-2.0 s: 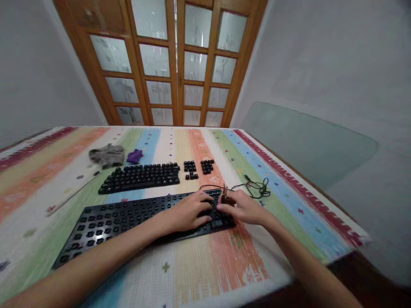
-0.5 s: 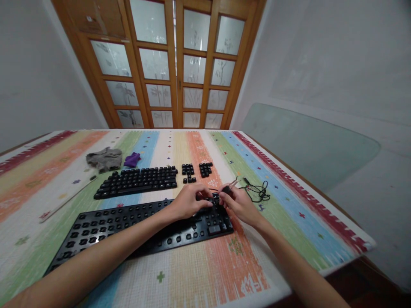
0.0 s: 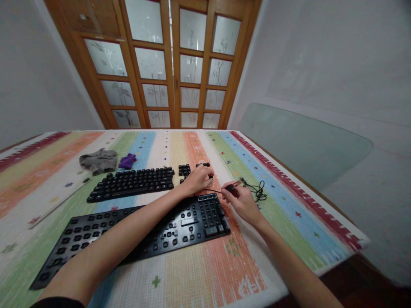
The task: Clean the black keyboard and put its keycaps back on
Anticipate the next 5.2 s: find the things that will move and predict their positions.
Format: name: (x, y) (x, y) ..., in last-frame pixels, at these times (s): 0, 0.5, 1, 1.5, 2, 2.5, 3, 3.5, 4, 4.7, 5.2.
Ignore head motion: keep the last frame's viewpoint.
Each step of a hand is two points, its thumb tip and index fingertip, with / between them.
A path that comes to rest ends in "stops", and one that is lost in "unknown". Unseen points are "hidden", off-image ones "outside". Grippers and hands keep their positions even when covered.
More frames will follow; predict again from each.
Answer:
keycap puller with black handle: (231, 188) (231, 189) (235, 190) (236, 215) (234, 220) (222, 209) (229, 205) (227, 208) (236, 195) (243, 195) (243, 195)
black keycap: hidden hidden hidden hidden hidden (217, 225) (216, 218) (216, 221) (209, 187) (208, 174) (208, 176)
left hand: (214, 180)/(214, 177) (214, 177)/(215, 170) (209, 181)/(211, 180) (212, 232)/(213, 226) (213, 235)/(213, 227) (212, 234)/(214, 225) (215, 236)/(217, 217) (217, 231)/(216, 222) (211, 190)/(210, 189) (215, 181)/(213, 174) unknown
right hand: (221, 189)/(221, 193) (221, 192)/(220, 195) (225, 192)/(223, 196) (228, 220)/(228, 221) (225, 222)/(225, 224) (212, 216)/(218, 221) (221, 208)/(222, 214) (222, 210)/(219, 214) (226, 195)/(225, 202) (232, 197)/(230, 204) (232, 196)/(230, 203)

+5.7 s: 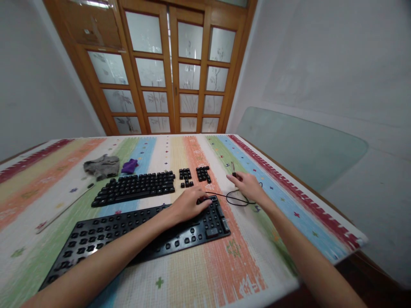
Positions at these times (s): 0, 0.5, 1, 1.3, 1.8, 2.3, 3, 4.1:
keycap puller with black handle: (235, 175) (228, 168) (229, 172) stops
long black keycap: (220, 212) (220, 212) (220, 212) (220, 212) (220, 210) (218, 178) (213, 173) (212, 172)
left hand: (211, 202)/(209, 202) (214, 239)/(211, 234) (219, 236)/(213, 232) stops
right hand: (227, 175)/(233, 184) (226, 171)/(230, 171) (219, 192)/(227, 199) (219, 211)/(223, 212) (214, 211)/(216, 205) (219, 179)/(222, 184) (212, 170)/(214, 175) (214, 170)/(215, 175)

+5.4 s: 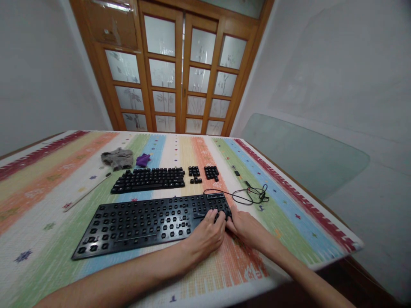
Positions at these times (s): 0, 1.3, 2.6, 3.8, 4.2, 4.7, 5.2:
long black keycap: (228, 215) (218, 178) (219, 178) (219, 178) (219, 178) hidden hidden
wide black keycap: hidden hidden (219, 224) (223, 218) (211, 196) (212, 181) (211, 180)
left hand: (219, 230)/(222, 220) (222, 228)/(218, 228) (218, 229)/(215, 226) (215, 221)/(217, 224) (211, 199)/(210, 203) (164, 187)/(164, 186) (135, 183)/(135, 181)
right hand: (227, 219)/(229, 220) (219, 177)/(222, 182) (228, 230)/(223, 226) (225, 220)/(225, 223) (213, 205)/(210, 201) (212, 183)/(212, 183) (212, 182)/(212, 182)

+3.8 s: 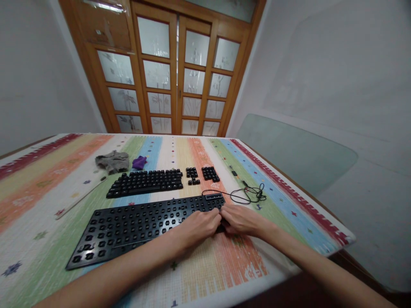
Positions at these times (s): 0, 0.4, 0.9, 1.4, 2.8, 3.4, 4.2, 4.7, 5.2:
purple cloth: (139, 163) (139, 163) (139, 163) (139, 163) (135, 156) (103, 196) (87, 219) (99, 218) (108, 207)
wide black keycap: (222, 218) (210, 197) (210, 181) (209, 181) hidden hidden hidden hidden hidden
left hand: (214, 221)/(216, 225) (209, 200)/(209, 204) (161, 189)/(162, 188) (132, 187)/(132, 185) (139, 157)/(137, 157) (98, 195)/(102, 194) (97, 213)/(99, 217) (99, 211)/(99, 218) (100, 211)/(97, 217)
right hand: (224, 221)/(224, 223) (212, 206)/(208, 202) (210, 184)/(209, 183) (210, 183)/(209, 183) (195, 192)/(192, 193) (98, 201)/(95, 192) (88, 224)/(86, 225) (100, 221)/(97, 222) (107, 207)/(102, 205)

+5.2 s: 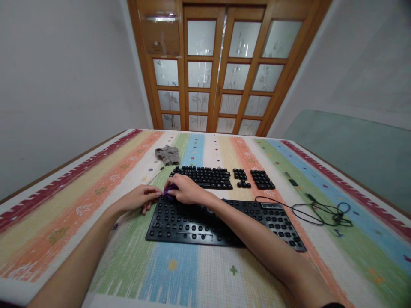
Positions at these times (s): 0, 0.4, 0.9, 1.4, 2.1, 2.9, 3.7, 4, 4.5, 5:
purple cloth: (170, 193) (165, 193) (170, 190) (166, 200) (158, 208) (159, 215) (154, 216) (149, 228) (150, 233) (167, 232)
right hand: (169, 193)/(165, 190) (167, 194)/(166, 195) (168, 193)/(169, 191) (168, 205)/(169, 206) (158, 209)/(158, 210) (162, 219)/(161, 222) (158, 215)/(147, 212) (154, 224)/(146, 225) (159, 240)/(154, 243) (177, 231)/(166, 233)

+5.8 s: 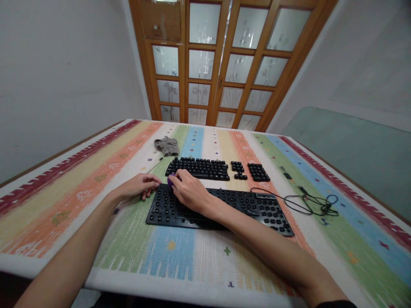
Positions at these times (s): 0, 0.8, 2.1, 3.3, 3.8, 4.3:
purple cloth: (171, 181) (173, 190) (180, 190) (189, 191) (209, 195) (228, 197)
right hand: (174, 184)/(171, 183) (177, 195)/(178, 196) (185, 196)/(186, 200) (197, 196)/(197, 200) (216, 195)/(212, 202) (235, 197)/(234, 208)

